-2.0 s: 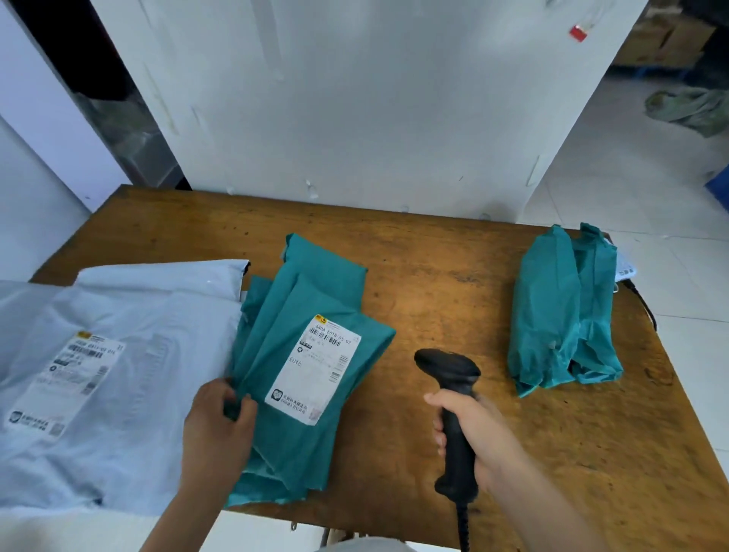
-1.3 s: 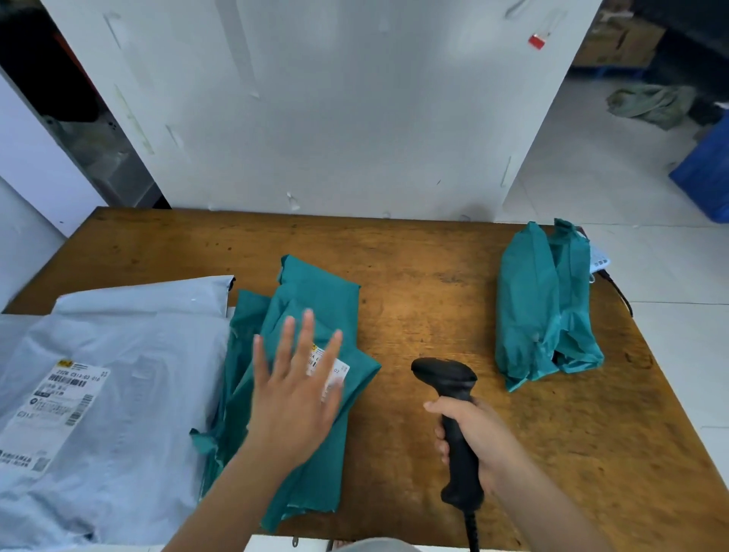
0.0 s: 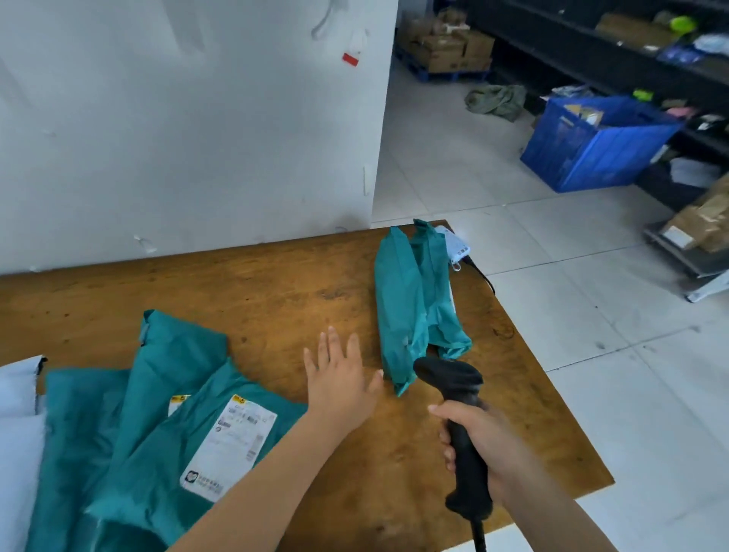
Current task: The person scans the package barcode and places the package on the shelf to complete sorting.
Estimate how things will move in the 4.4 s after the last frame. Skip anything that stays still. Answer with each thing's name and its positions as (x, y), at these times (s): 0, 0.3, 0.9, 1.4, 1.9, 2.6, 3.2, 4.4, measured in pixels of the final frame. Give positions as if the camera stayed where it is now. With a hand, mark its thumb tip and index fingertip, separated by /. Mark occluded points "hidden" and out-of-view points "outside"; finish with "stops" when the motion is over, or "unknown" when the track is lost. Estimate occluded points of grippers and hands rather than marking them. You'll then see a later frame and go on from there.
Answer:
black barcode scanner: (462, 432) (527, 405) (463, 420) (407, 430) (401, 431) (428, 418) (441, 412) (605, 425)
small teal mailer bag: (205, 455) (205, 455) (205, 455) (205, 455) (205, 455) (210, 457) (258, 416) (353, 414)
long teal mailer bag: (400, 305) (401, 303) (349, 426) (348, 417) (347, 417) (382, 499) stops
left hand: (381, 364)/(351, 327) (433, 333)/(393, 325) (337, 477)/(335, 496) (325, 432)/(317, 470) (333, 433)/(327, 434) (239, 420)/(182, 394) (235, 369)/(239, 373) (452, 305)/(414, 299)
right hand: (422, 412)/(438, 421) (486, 384)/(496, 392) (424, 409)/(439, 416) (367, 424)/(378, 426) (364, 421)/(371, 422) (390, 403)/(402, 411) (403, 397)/(416, 405) (563, 392)/(582, 415)

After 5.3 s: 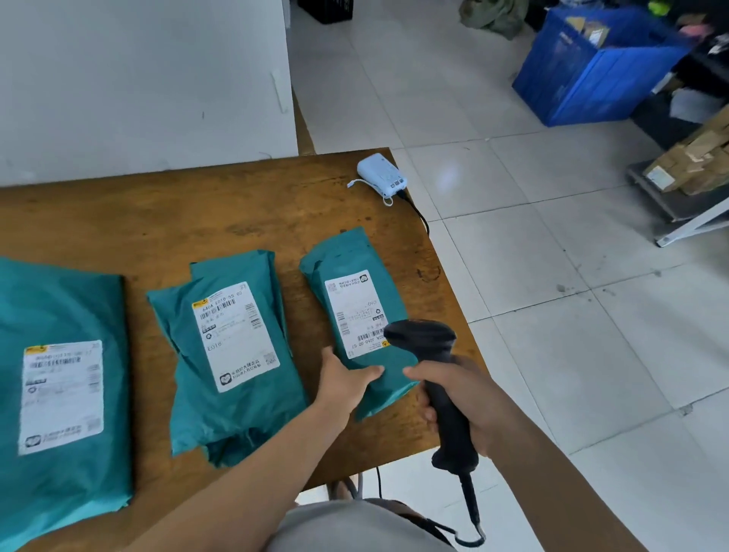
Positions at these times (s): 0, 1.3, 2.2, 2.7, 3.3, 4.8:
black barcode scanner: (442, 393) (433, 398) (445, 349) (414, 337) (412, 345) (412, 345)
small teal mailer bag: (228, 355) (228, 355) (228, 355) (228, 355) (228, 355) (168, 325)
narrow teal mailer bag: (359, 319) (359, 319) (378, 313) (324, 269) (265, 353) (222, 342)
left hand: (384, 370)/(339, 346) (388, 369)/(341, 348) (373, 348)/(365, 353) (276, 276)/(266, 278) (231, 262)/(228, 260) (205, 338)/(238, 336)
right hand: (401, 371)/(410, 383) (387, 382)/(401, 395) (422, 337)/(428, 331) (394, 349)/(416, 320) (286, 345)/(282, 268) (207, 326)/(233, 312)

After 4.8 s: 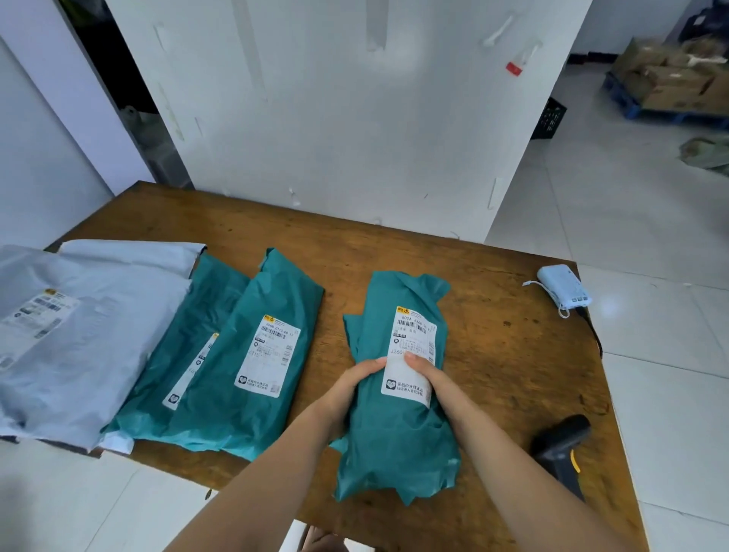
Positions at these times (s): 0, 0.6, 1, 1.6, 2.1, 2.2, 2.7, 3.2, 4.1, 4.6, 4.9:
narrow teal mailer bag: (404, 376) (407, 398) (423, 387) stops
large teal mailer bag: (256, 359) (256, 359) (256, 359) (267, 367) (249, 362) (253, 364) (280, 382) (266, 368) stops
flat teal mailer bag: (182, 347) (182, 347) (182, 347) (224, 325) (214, 312) (218, 315) (255, 331) (257, 333) stops
stack of gray mailer bags: (20, 273) (20, 273) (20, 273) (20, 273) (20, 273) (20, 273) (20, 273) (20, 273) (20, 273) outside outside
stack of large gray mailer bags: (85, 336) (85, 336) (85, 336) (85, 336) (85, 336) (85, 336) (85, 336) (85, 336) (110, 344) (138, 336) (138, 336)
left hand: (394, 366)/(406, 376) (373, 357)/(385, 375) (235, 338)/(229, 325) (240, 371)/(203, 348) (229, 352)/(237, 355) (235, 359)/(236, 356) (252, 377)/(262, 380) (106, 350)/(107, 328) (17, 301)/(14, 279) outside outside
right hand: (398, 357)/(401, 354) (393, 373)/(402, 380) (353, 326)/(365, 314) (251, 373)/(279, 387) (245, 389)/(255, 368) (244, 385)/(281, 365) (275, 377)/(344, 385) (157, 351)/(176, 364) (90, 319)/(186, 326) outside outside/(20, 305)

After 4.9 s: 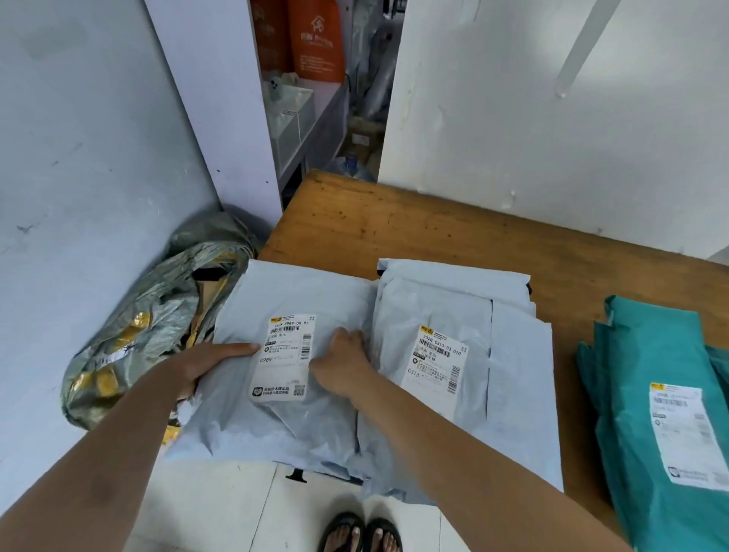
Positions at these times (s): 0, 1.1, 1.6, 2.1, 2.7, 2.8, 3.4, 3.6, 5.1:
stack of gray mailer bags: (282, 364) hidden hidden hidden hidden hidden outside outside outside
left hand: (264, 353)/(255, 361) (381, 258)/(356, 165) unknown

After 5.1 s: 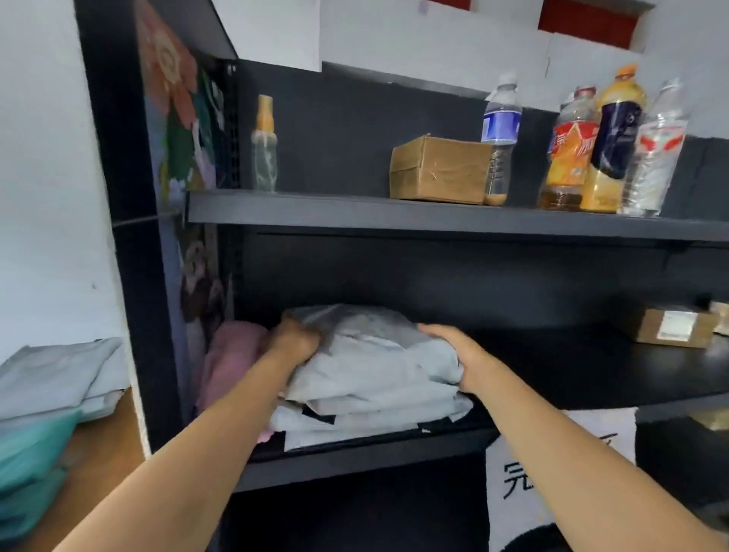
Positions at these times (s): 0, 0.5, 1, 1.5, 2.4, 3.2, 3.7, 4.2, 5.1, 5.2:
stack of gray mailer bags: (370, 364) (356, 379) stops
stack of large gray mailer bags: (57, 381) (57, 381) (57, 381) (57, 381) (57, 381) (57, 381) (58, 384) (61, 388) outside outside
left hand: (309, 326)/(292, 319) (296, 401)/(302, 421) unknown
right hand: (414, 325)/(407, 339) (415, 385)/(414, 380) unknown

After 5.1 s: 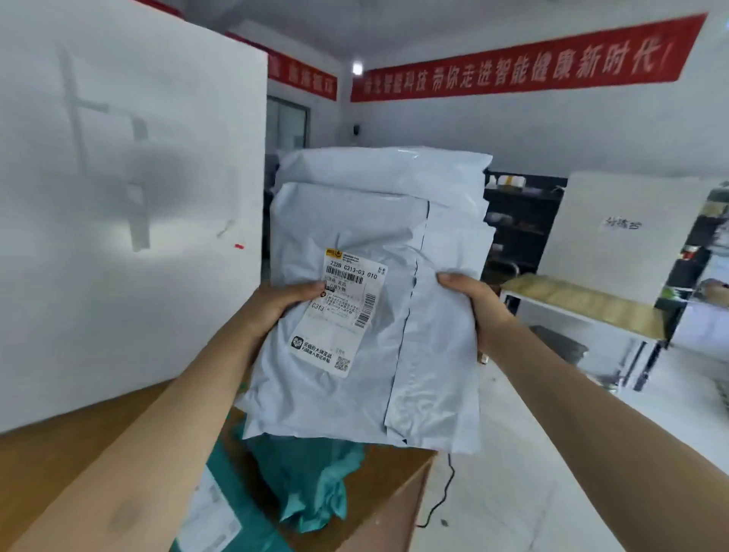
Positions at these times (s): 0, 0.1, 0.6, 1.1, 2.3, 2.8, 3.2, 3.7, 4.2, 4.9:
stack of large gray mailer bags: (374, 302) (449, 296) (568, 274) (528, 247) (374, 218) (325, 208) (273, 205) (200, 194) (175, 203) (232, 197)
left hand: (328, 295)/(336, 284) (414, 290)/(414, 281) (562, 261)/(542, 256) (531, 234)/(516, 232) (379, 210)/(365, 212) (327, 203)/(318, 205) (269, 198)/(257, 203) (189, 182)/(176, 195) (160, 196)/(154, 198) (301, 223)/(297, 222)
right hand: (433, 286)/(421, 286) (515, 276)/(497, 278) (623, 266)/(622, 268) (564, 235)/(557, 237) (388, 206)/(379, 208) (325, 197)/(314, 199) (265, 193)/(254, 197) (177, 182)/(170, 188) (135, 195)/(119, 197) (277, 216)/(272, 217)

